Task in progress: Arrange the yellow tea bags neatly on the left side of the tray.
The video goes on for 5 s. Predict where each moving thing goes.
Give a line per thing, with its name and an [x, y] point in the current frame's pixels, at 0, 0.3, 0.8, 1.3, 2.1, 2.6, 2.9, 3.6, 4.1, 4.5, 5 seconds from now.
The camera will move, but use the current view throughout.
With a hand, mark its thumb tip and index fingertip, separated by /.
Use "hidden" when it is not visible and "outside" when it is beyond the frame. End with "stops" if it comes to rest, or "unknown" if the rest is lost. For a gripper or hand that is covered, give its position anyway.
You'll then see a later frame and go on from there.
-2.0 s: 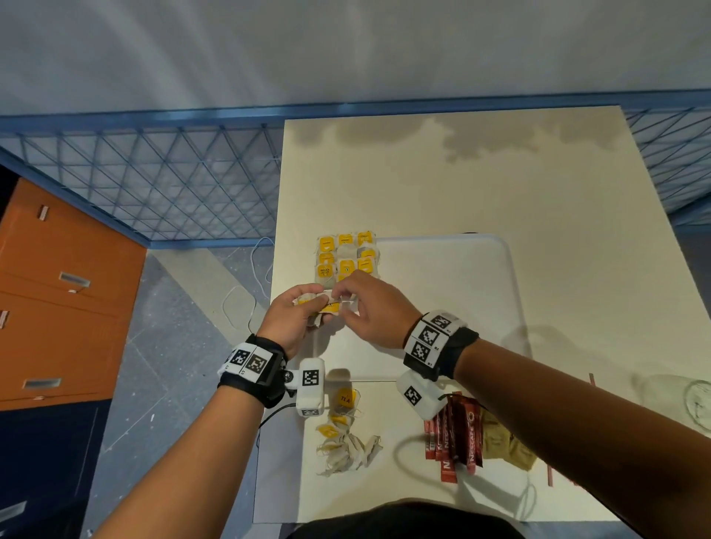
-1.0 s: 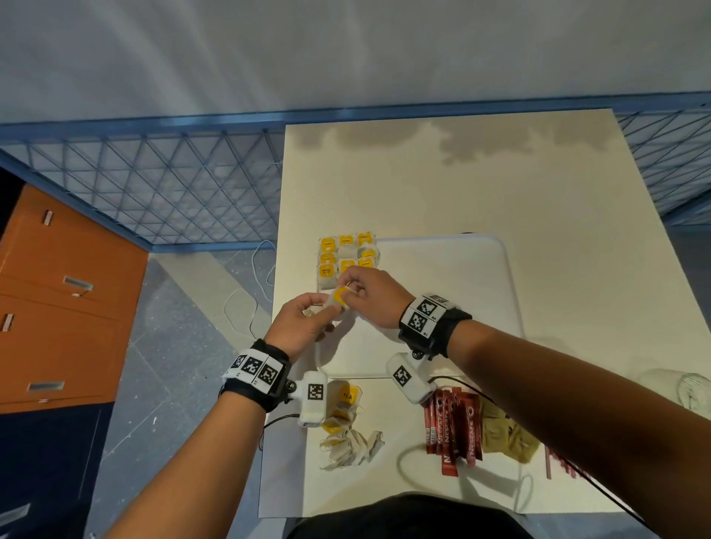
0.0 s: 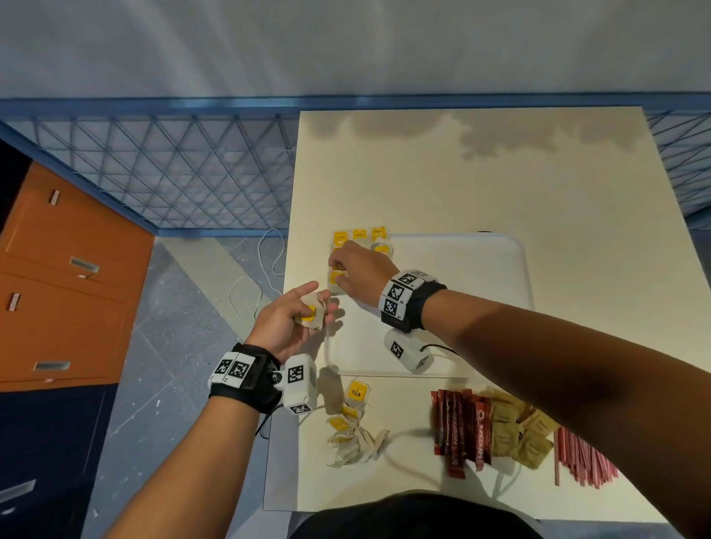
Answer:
yellow tea bag: [311, 313] [329, 314] [368, 312] [394, 314] [383, 285] [384, 287] [385, 289] [387, 292] [382, 293] [382, 290] [383, 286]
yellow tea bag: hidden hidden hidden [357, 315] [353, 313] [364, 316] [368, 320] [374, 317] [361, 303] [364, 296] [361, 294]
left hand: [309, 316]/[316, 289] [324, 321]/[340, 288] [363, 293]/[378, 281] [360, 329]/[364, 302] [347, 317]/[358, 303] [362, 318]/[367, 295] [369, 315]/[371, 304] [372, 319]/[369, 322] [356, 304]/[353, 304] [360, 292]/[351, 295] [349, 295]/[346, 289]
right hand: [338, 275]/[332, 268] [338, 291]/[329, 291] [360, 323]/[362, 311] [395, 315]/[392, 314] [380, 289]/[383, 281] [379, 313]/[370, 311] [382, 312]/[377, 311] [382, 313]/[384, 320] [391, 300]/[386, 294] stops

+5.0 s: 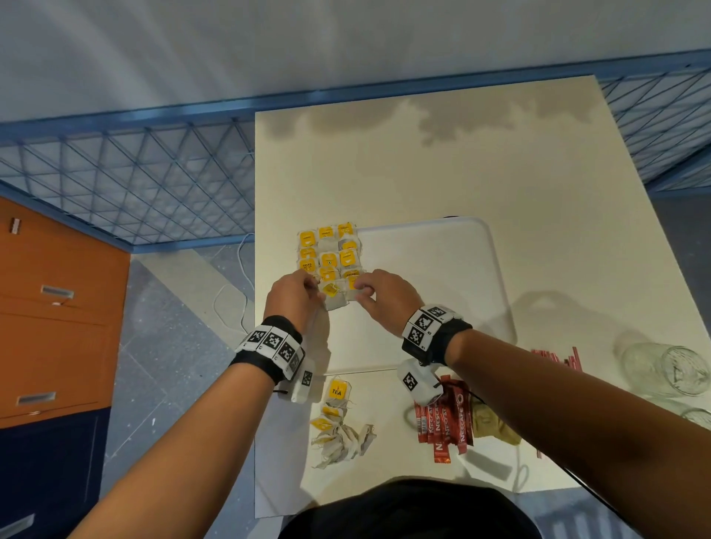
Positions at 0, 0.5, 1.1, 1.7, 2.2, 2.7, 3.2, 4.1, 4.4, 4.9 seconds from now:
bunch of yellow tea bags: [336, 426] [336, 426] [337, 424] [341, 409] [349, 396] [348, 396] [348, 389] [314, 348] [293, 335] [290, 337]
yellow tea bag: hidden hidden hidden [371, 440] [381, 419] [380, 409] [375, 381] [338, 329] [314, 304] [305, 299]
left hand: [320, 295]/[317, 289] [331, 354]/[324, 346] [353, 485]/[342, 410] [348, 444]/[347, 411] [353, 431]/[347, 416] [354, 417]/[350, 404] [360, 401]/[362, 396] [319, 349]/[314, 348] [292, 335]/[292, 332] [288, 334]/[286, 332]
right hand: [361, 291]/[357, 288] [356, 339]/[353, 330] [364, 445]/[352, 427] [371, 431]/[372, 429] [382, 417]/[382, 415] [387, 405]/[384, 407] [378, 380]/[379, 380] [344, 330]/[344, 327] [317, 305]/[315, 302] [308, 293]/[307, 293]

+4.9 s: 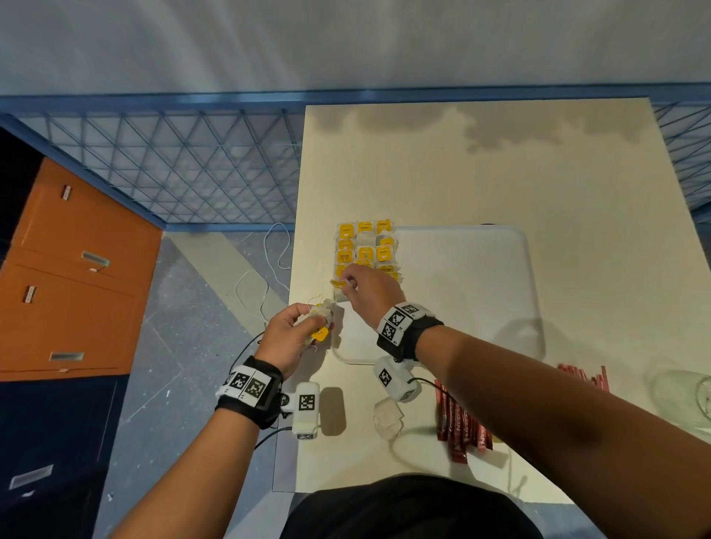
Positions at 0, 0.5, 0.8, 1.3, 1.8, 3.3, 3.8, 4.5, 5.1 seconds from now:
bunch of yellow tea bags: [320, 323] [329, 325] [348, 330] [360, 333] [362, 329] [360, 330] [348, 328] [338, 326] [348, 323]
yellow tea bag: hidden hidden [360, 313] [381, 314] [399, 308] [388, 295] stops
yellow tea bag: hidden hidden hidden hidden hidden [378, 316] [375, 311] [367, 296] [369, 297]
left hand: [323, 319]/[321, 317] [338, 322]/[334, 319] [353, 331]/[352, 322] [368, 330]/[369, 318] [360, 321]/[361, 317] [369, 319]/[367, 315] [361, 322]/[357, 316] [339, 331]/[346, 307] [366, 331]/[363, 306]
right hand: [344, 283]/[343, 283] [342, 286]/[343, 284] [355, 295]/[358, 308] [389, 309]/[385, 299] [405, 299]/[396, 297] [382, 309]/[381, 310] [375, 305]/[373, 302] [369, 294]/[367, 283] [371, 321]/[349, 311]

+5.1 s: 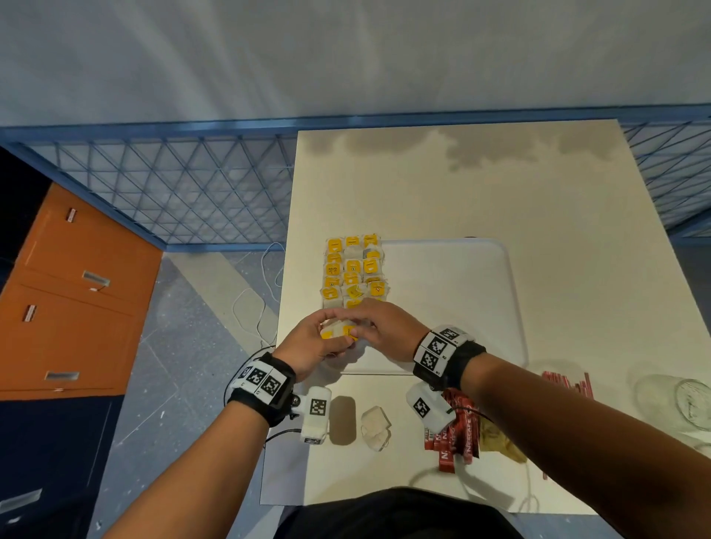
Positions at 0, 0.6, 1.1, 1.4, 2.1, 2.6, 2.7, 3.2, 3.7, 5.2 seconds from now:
bunch of yellow tea bags: [334, 332] [339, 334] hidden hidden hidden [356, 331] [357, 333] hidden hidden hidden
yellow tea bag: [347, 330] [355, 325] [342, 325] [334, 315] [334, 310] stops
yellow tea bag: hidden hidden hidden hidden hidden hidden hidden [371, 333] [381, 330] [378, 320]
yellow tea bag: hidden hidden hidden hidden hidden hidden hidden [345, 334] [344, 326] [358, 319]
left hand: [352, 339]/[349, 315] [354, 330]/[352, 329] [336, 322]/[336, 324] [328, 311]/[328, 313] [326, 296]/[322, 303] [354, 337]/[365, 312] [361, 340]/[367, 314] [373, 333]/[362, 326] [350, 332]/[358, 321] [360, 321]/[343, 313]
right hand: [356, 329]/[335, 320] [360, 328]/[367, 333] [360, 330]/[358, 330] [371, 332]/[368, 332] [374, 327]/[371, 327] [370, 328]/[368, 315] [370, 332]/[363, 314] [378, 336]/[379, 332] [384, 329]/[388, 334] [386, 321]/[394, 322]

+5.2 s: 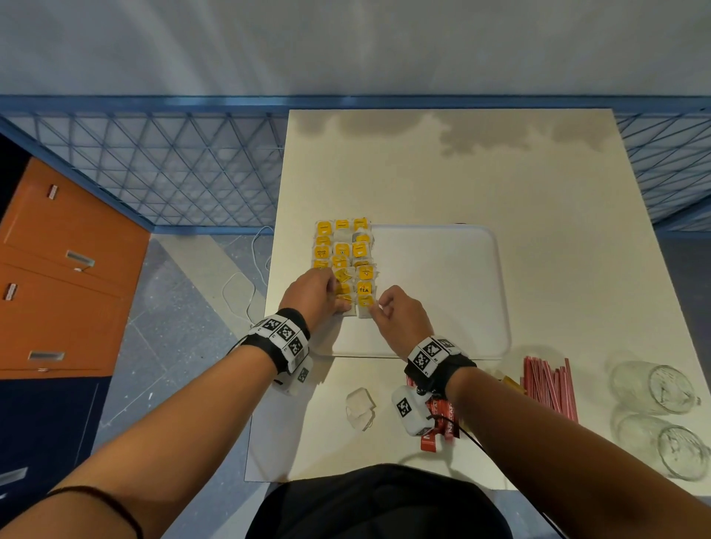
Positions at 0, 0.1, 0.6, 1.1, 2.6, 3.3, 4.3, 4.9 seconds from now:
yellow tea bag: [359, 403] [359, 403] [359, 403] [359, 403] [364, 344] [341, 326] [318, 301] [320, 295]
yellow tea bag: [362, 419] [362, 419] [362, 419] [362, 419] [337, 343] [312, 333] [301, 321] [322, 320]
left hand: [347, 305]/[331, 296] [346, 309]/[332, 303] [347, 319]/[347, 314] [350, 411]/[365, 380] [358, 346]/[358, 343] [328, 342]/[330, 333] [297, 329]/[297, 322] [319, 326]/[316, 319]
right hand: [373, 304]/[382, 306] [373, 309]/[376, 308] [366, 318]/[365, 312] [370, 395]/[375, 395] [374, 343]/[363, 340] [343, 327]/[344, 322] [319, 299]/[321, 290] [372, 313]/[372, 304]

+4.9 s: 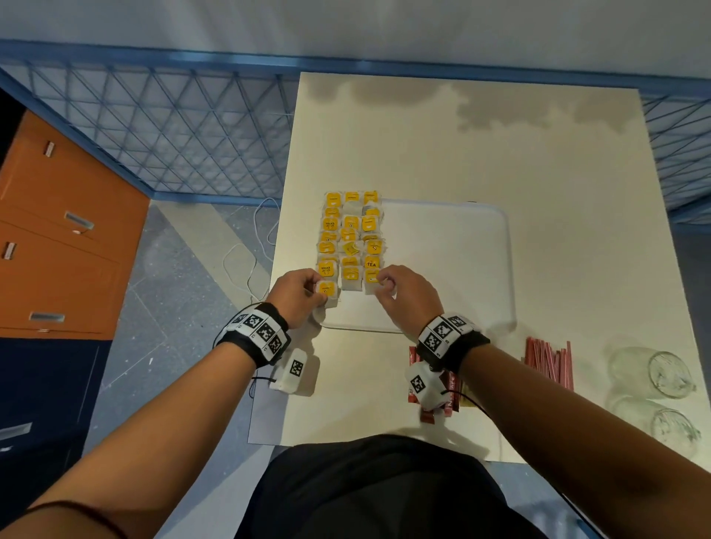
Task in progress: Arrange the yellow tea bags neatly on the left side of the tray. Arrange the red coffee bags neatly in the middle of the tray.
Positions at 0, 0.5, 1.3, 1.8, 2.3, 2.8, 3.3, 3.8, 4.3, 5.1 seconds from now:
yellow tea bag: [328, 292] [326, 288] [328, 281] [329, 278] [328, 278] [327, 282] stops
bunch of red coffee sachets: [435, 385] [435, 385] [435, 385] [435, 385] [435, 385] [435, 385] [435, 385] [441, 383] [443, 381] [445, 372]
left hand: [325, 298]/[322, 291] [330, 290]/[317, 283] [333, 288]/[319, 281] [339, 278]/[319, 274] [337, 277]/[318, 274] [341, 276]/[329, 273] [391, 346]/[380, 342] [429, 376]/[405, 388] [432, 378]/[422, 387] [429, 369]/[418, 375]
right hand: [379, 287]/[379, 279] [379, 289]/[375, 288] [371, 284]/[368, 284] [383, 267]/[377, 273] [381, 255]/[373, 262] [396, 253]/[388, 249] [435, 325]/[439, 325] [444, 381]/[480, 405] [437, 379]/[457, 394] [445, 362]/[450, 373]

